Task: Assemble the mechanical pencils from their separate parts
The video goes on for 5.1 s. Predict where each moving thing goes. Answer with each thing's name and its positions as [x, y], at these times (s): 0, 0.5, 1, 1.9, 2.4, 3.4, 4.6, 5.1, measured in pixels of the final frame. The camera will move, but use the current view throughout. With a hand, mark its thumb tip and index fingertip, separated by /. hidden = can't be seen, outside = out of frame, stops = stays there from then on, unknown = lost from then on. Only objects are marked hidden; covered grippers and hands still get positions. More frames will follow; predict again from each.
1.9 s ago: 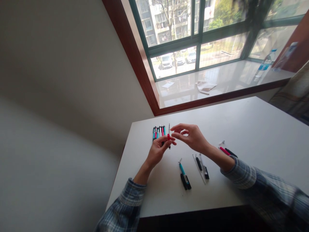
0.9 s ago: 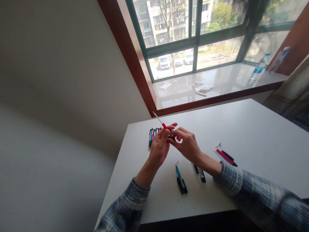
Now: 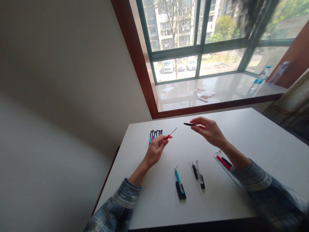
red pencil barrel: [167, 138] [169, 140] [170, 141] [173, 141] [172, 142] [174, 143] [175, 145] [178, 144]
black pencil grip section: [189, 124] [189, 129] [187, 132] [182, 139] [183, 138] [183, 140] [185, 143] [189, 139]
left hand: [170, 140]/[173, 137] [171, 142]/[175, 139] [173, 143]/[176, 140] [175, 143]/[179, 139] [175, 143]/[178, 140] [176, 145]/[178, 141] [177, 147]/[179, 144] [180, 145]/[180, 142]
right hand: [192, 128]/[190, 123] [192, 130]/[189, 127] [190, 133]/[186, 130] [185, 138]/[185, 140] [184, 140]/[184, 138] [184, 141]/[186, 140] [184, 144]/[184, 146] [182, 147]/[177, 145]

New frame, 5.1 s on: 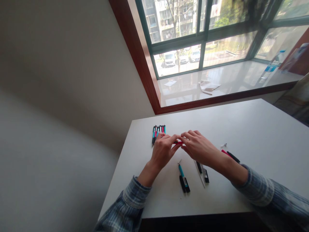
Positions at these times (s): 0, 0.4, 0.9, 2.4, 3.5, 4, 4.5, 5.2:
red pencil barrel: [178, 143] [190, 126] [207, 127] [168, 133] [164, 135] stops
black pencil grip section: [190, 139] [194, 135] [198, 143] [171, 138] [165, 142] [165, 142] hidden hidden
teal pencil barrel: [182, 174] [182, 174] [182, 174] [182, 174] [182, 174] [184, 175] [177, 148] [160, 136]
left hand: [181, 144]/[181, 140] [178, 140]/[168, 123] [179, 142]/[178, 134] [156, 132]/[157, 131] [157, 133]/[157, 130] [158, 135]/[159, 130] [172, 145]/[174, 138] [163, 140]/[164, 141]
right hand: [183, 146]/[178, 144] [187, 133]/[185, 134] [210, 114]/[208, 134] [169, 139]/[167, 131] [176, 151]/[178, 153] [180, 171]/[186, 174] [174, 146]/[177, 151] [180, 159]/[178, 160]

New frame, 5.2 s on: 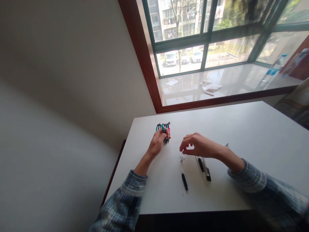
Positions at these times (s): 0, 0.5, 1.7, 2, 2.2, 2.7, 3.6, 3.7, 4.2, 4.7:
black pencil grip section: [184, 182] [184, 182] [184, 182] [184, 182] [184, 182] [184, 182] [189, 153] [188, 143] [174, 133] [168, 129]
small white plastic insert: hidden hidden hidden [184, 158] [184, 159] [180, 150] stops
left hand: [168, 134]/[169, 135] [171, 135]/[169, 136] [175, 135]/[170, 138] [175, 136]/[171, 138] [175, 136]/[171, 139] [176, 136]/[172, 139] [179, 139]/[177, 138] [179, 140]/[179, 137] [177, 136]/[174, 134] [172, 131]/[171, 131]
right hand: [184, 152]/[182, 153] [184, 166]/[182, 167] [187, 162]/[184, 164] [188, 160]/[186, 161] [189, 157]/[187, 160] [184, 149]/[181, 151] [193, 157]/[189, 153] [191, 149]/[189, 146] [181, 139]/[182, 139] [181, 161]/[182, 160]

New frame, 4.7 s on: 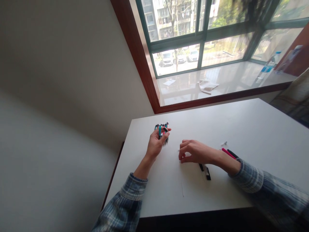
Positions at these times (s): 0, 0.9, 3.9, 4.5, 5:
teal pencil barrel: [160, 131] [165, 136] [175, 131] [168, 134] [169, 137]
black pencil grip section: [166, 130] [176, 136] [184, 132] [178, 133] [178, 136]
small metal cone tip: [181, 160] [182, 134] [190, 130] [183, 132] [183, 136]
left hand: [171, 132]/[169, 132] [177, 139]/[175, 137] [186, 134]/[180, 133] [179, 135]/[177, 136] [180, 138]/[177, 138]
right hand: [180, 162]/[181, 161] [183, 136]/[182, 134] unknown

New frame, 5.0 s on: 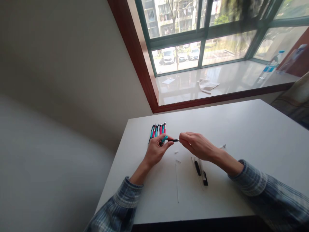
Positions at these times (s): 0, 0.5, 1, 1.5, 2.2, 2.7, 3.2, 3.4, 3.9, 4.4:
teal pencil barrel: [164, 140] [166, 143] [165, 140] [166, 138] [164, 132] [167, 134] [175, 142] [175, 143] [168, 136] [166, 140]
black pencil grip section: [173, 140] [175, 139] [174, 139] [184, 132] hidden hidden [195, 138] [193, 139] hidden hidden
small white plastic insert: [176, 152] [176, 152] [176, 152] [176, 152] [176, 152] [177, 144] [178, 137] [177, 139] hidden hidden
left hand: [175, 142]/[173, 142] [174, 142]/[173, 140] [174, 142]/[173, 141] [173, 140]/[174, 137] [166, 134]/[169, 137] [169, 137]/[172, 139] [180, 146]/[180, 147] [180, 146]/[180, 148] [170, 139]/[171, 143] [173, 141]/[173, 144]
right hand: [181, 140]/[184, 146] [179, 137]/[186, 147] [177, 144]/[177, 140] [186, 128]/[184, 132] [182, 149]/[177, 148] [178, 144]/[176, 144] [180, 137]/[179, 136] [179, 140]/[177, 139] [177, 170]/[175, 170] [175, 175]/[176, 179]

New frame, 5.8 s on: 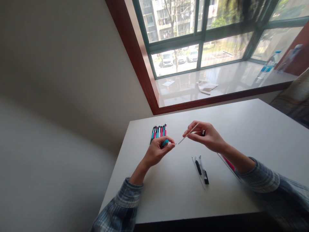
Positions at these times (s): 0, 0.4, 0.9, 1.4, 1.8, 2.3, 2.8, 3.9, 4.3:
teal pencil barrel: [165, 143] [165, 143] [165, 143] [164, 140] [167, 138] [180, 143] [181, 144] [178, 146] [179, 147]
black pencil grip section: [203, 133] [202, 134] [200, 136] [198, 136] [197, 136] [204, 133] [201, 135] [192, 129] [192, 130]
thin white refill tube: [188, 133] [187, 134] [186, 137] [181, 145] [183, 137] [189, 129] [185, 133] [182, 140] [183, 140]
small metal spring: [175, 144] [175, 144] [175, 143] [175, 143] [181, 130] [194, 121] [188, 127] [184, 137] [186, 137]
left hand: [176, 145]/[174, 147] [176, 145]/[174, 147] [176, 144]/[174, 146] [176, 141]/[173, 144] [174, 141]/[174, 138] [183, 146]/[185, 151] [184, 146]/[186, 150] [179, 149]/[179, 154] [180, 149]/[180, 154]
right hand: [187, 135]/[189, 134] [186, 135]/[189, 135] [184, 139]/[186, 139] [182, 146]/[182, 148] [184, 139]/[185, 141] [187, 132]/[189, 135] [184, 139]/[186, 140] [192, 123]/[189, 120] [194, 125]/[191, 121]

